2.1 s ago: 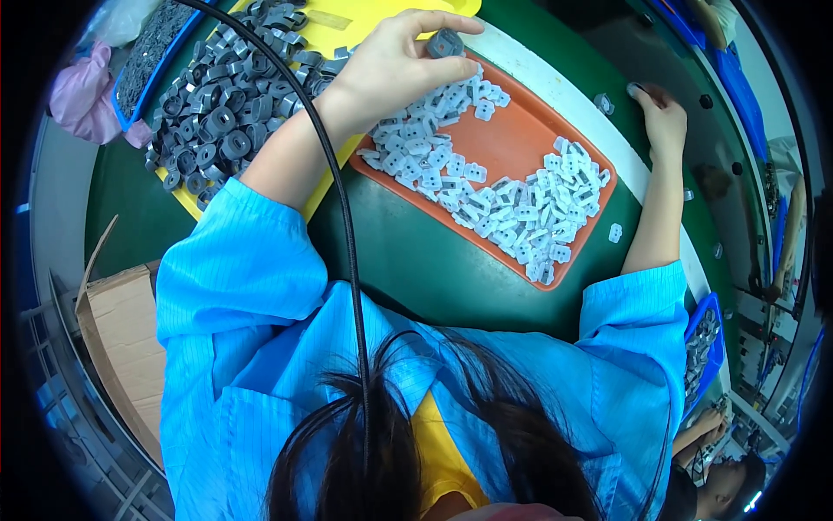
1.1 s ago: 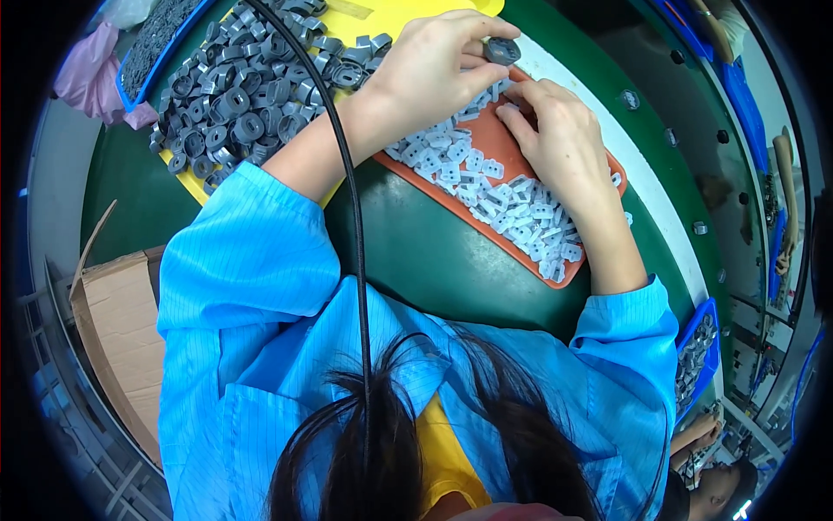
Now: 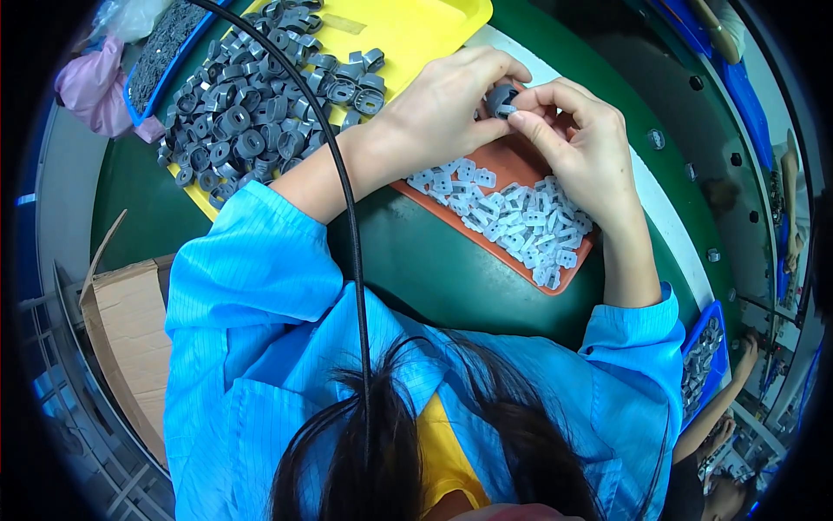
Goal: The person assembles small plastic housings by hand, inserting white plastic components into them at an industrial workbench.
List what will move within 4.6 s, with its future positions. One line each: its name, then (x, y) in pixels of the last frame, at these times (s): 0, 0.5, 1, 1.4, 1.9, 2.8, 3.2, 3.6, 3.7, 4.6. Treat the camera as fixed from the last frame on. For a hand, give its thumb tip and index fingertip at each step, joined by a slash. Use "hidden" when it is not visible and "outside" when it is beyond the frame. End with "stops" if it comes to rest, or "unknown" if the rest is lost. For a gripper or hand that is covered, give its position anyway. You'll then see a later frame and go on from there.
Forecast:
gray plastic housing: (501, 99) (520, 105) (520, 138) (524, 114) (549, 137) (705, 220) stops
gray plastic housing: hidden hidden hidden hidden hidden (473, 54) (516, 98) (521, 101) (524, 104) (544, 129)
gray plastic housing: hidden hidden hidden hidden hidden hidden (484, 104) (487, 108) (489, 110) (499, 117)
white plastic insert: (508, 109) (521, 105) (518, 138) (525, 113) (563, 111) (637, 113) stops
white plastic insert: hidden hidden hidden hidden hidden (498, 167) (526, 94) (524, 99) (524, 103) (543, 128)
left hand: (508, 122)/(529, 78) (518, 126)/(533, 87) (506, 149)/(537, 121) (507, 133)/(540, 100) (543, 158)/(562, 119) (480, 49)/(478, 45) (518, 117)/(535, 77) (516, 121)/(540, 83) (520, 123)/(545, 84) (522, 144)/(562, 112)
right hand: (518, 119)/(523, 109) (522, 107)/(519, 95) (524, 137)/(520, 125) (550, 112)/(530, 91) (554, 134)/(531, 109) (505, 167)/(506, 155) (534, 99)/(534, 92) (530, 96)/(536, 90) (535, 96)/(536, 90) (554, 126)/(539, 105)

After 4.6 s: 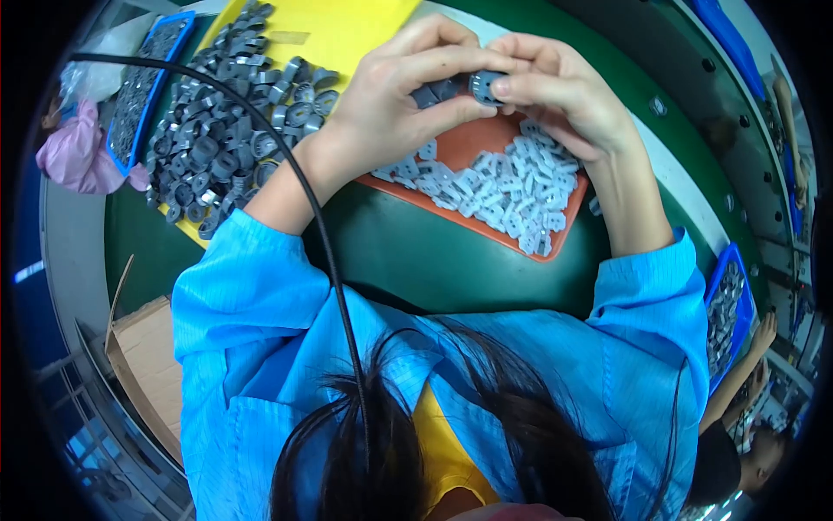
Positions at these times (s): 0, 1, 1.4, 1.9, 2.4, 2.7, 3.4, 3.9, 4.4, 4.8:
gray plastic housing: (487, 87) (635, 88) stops
gray plastic housing: (444, 89) (455, 75) (403, 104) (410, 69) (424, 62) (424, 65) (441, 62) (460, 80) (462, 68) (579, 42)
gray plastic housing: (423, 96) (427, 71) hidden hidden hidden hidden hidden (440, 86) (445, 70) (435, 26)
white plastic insert: (485, 87) (635, 88) (635, 88) (635, 88) (635, 88) (635, 88) hidden hidden hidden hidden
white plastic insert: hidden (604, 189) (463, 75) (468, 68) (484, 42) (437, 47) (445, 63) (463, 81) (465, 68) (579, 42)
left hand: (476, 110)/(506, 67) (454, 87)/(465, 52) (470, 66)/(475, 90) (459, 70)/(456, 85) (468, 84)/(473, 44) (462, 80)/(466, 15) (467, 80)/(481, 36) (464, 102)/(486, 63) (474, 78)/(481, 35) (429, 42)/(431, 24)
right hand: (501, 83)/(484, 67) (606, 193)/(612, 186) (498, 90)/(491, 77) (485, 77)/(485, 61) (502, 49)/(501, 48) (460, 55)/(471, 51) (466, 54)/(464, 53) (479, 85)/(477, 74) (485, 68)/(476, 49) (583, 39)/(591, 26)

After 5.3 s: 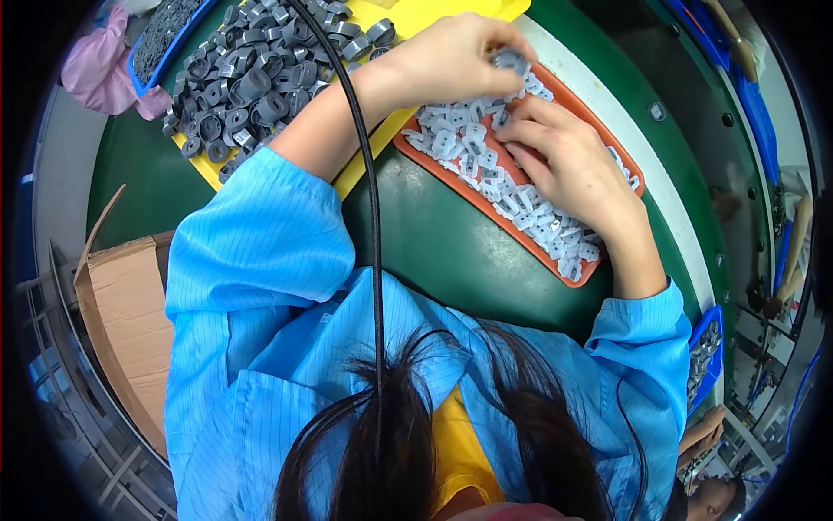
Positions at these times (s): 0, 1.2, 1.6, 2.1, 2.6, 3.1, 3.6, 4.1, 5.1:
gray plastic housing: (510, 63) (539, 75) (521, 53) (528, 60) (548, 81) (551, 79) (560, 123) (572, 115) (665, 116)
white plastic insert: hidden hidden hidden (549, 104) (550, 80) (553, 77) (559, 122) (571, 115) (665, 116)
left hand: (520, 73)/(530, 50) (552, 94)/(565, 67) (536, 78)/(540, 50) (532, 88)/(542, 50) (543, 100)/(555, 65) (543, 98)/(555, 64) (541, 147)/(575, 115) (571, 143)/(592, 101) (494, 16)/(496, 2)
right hand: (516, 152)/(507, 138) (571, 278)/(568, 225) (569, 130)/(570, 110) (558, 116)/(557, 100) (555, 91)/(555, 90) (556, 89)/(563, 80) (563, 129)/(556, 117) (582, 114)/(573, 83) (570, 95)/(571, 92)

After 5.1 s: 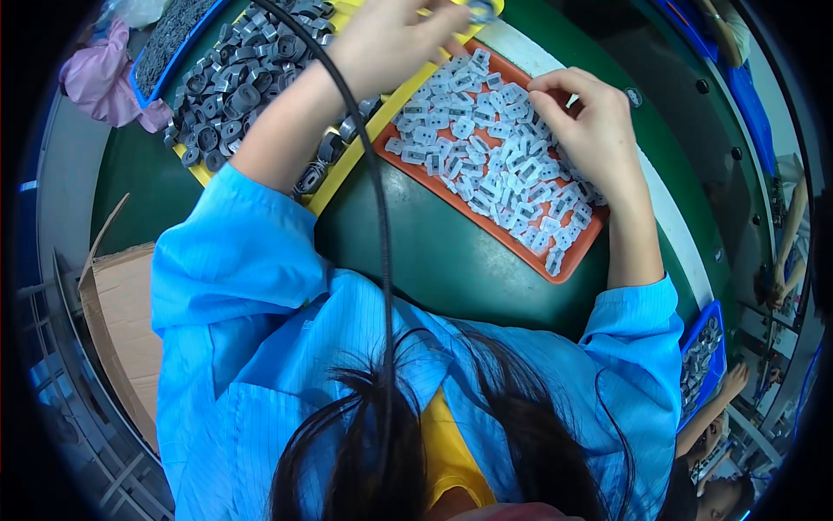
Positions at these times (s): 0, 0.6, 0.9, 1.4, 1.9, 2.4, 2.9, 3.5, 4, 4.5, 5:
gray plastic housing: (479, 10) (493, 51) (511, 65) (529, 84) (527, 107) (559, 93) hidden hidden (675, 163) stops
gray plastic housing: hidden (445, 53) (484, 71) (507, 87) (495, 95) (541, 85) (504, 59) (515, 64) (535, 76) (534, 89) (520, 88)
white plastic insert: hidden (507, 111) (534, 76) (529, 83) (527, 107) (559, 93) hidden hidden (675, 163) stops
white plastic insert: hidden hidden hidden hidden hidden hidden hidden (525, 67) (537, 77) (534, 89) (520, 88)
left hand: (458, 21)/(462, 7) (498, 70)/(500, 34) (510, 89)/(511, 47) (522, 104)/(532, 70) (512, 124)/(538, 93) (526, 101)/(541, 69) (497, 50)/(510, 44) (515, 97)/(524, 56) (519, 102)/(519, 63) (524, 101)/(533, 70) (527, 122)/(548, 89)
right hand: (543, 92)/(545, 90) (512, 121)/(525, 111) (537, 84)/(537, 83) (534, 82)/(534, 73) (528, 115)/(530, 98) (568, 90)/(559, 65) (578, 140)/(590, 126) (543, 79)/(542, 73) (529, 80)/(528, 84) (537, 83)/(529, 73) (540, 106)/(538, 83)

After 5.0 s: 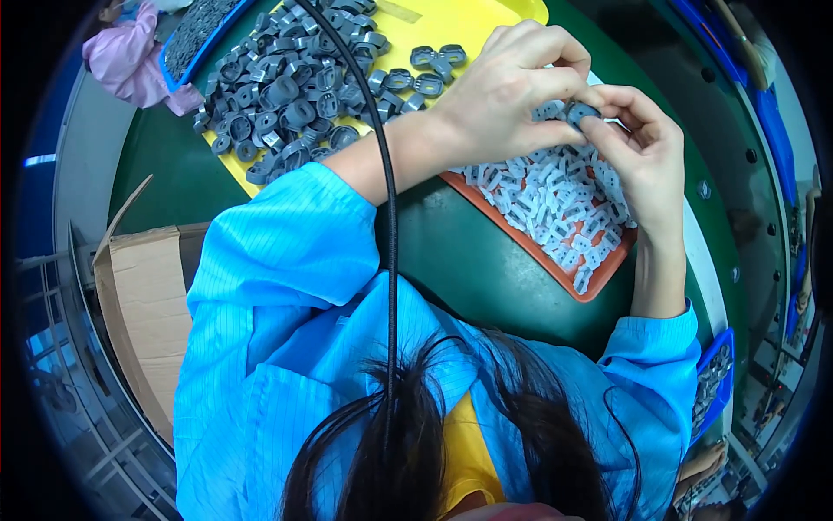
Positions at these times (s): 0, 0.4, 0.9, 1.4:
gray plastic housing: (583, 116) (649, 106) (688, 142) (688, 142)
gray plastic housing: hidden hidden (455, 56) (469, 27)
white plastic insert: (583, 116) (649, 106) (688, 142) (688, 142)
left hand: (572, 142)/(596, 112) (503, 70)/(495, 28) (450, 60)/(449, 43) (467, 49)/(462, 21)
right hand: (586, 128)/(585, 104) (647, 106)/(649, 97) (591, 115)/(589, 107) (560, 136)/(573, 123)

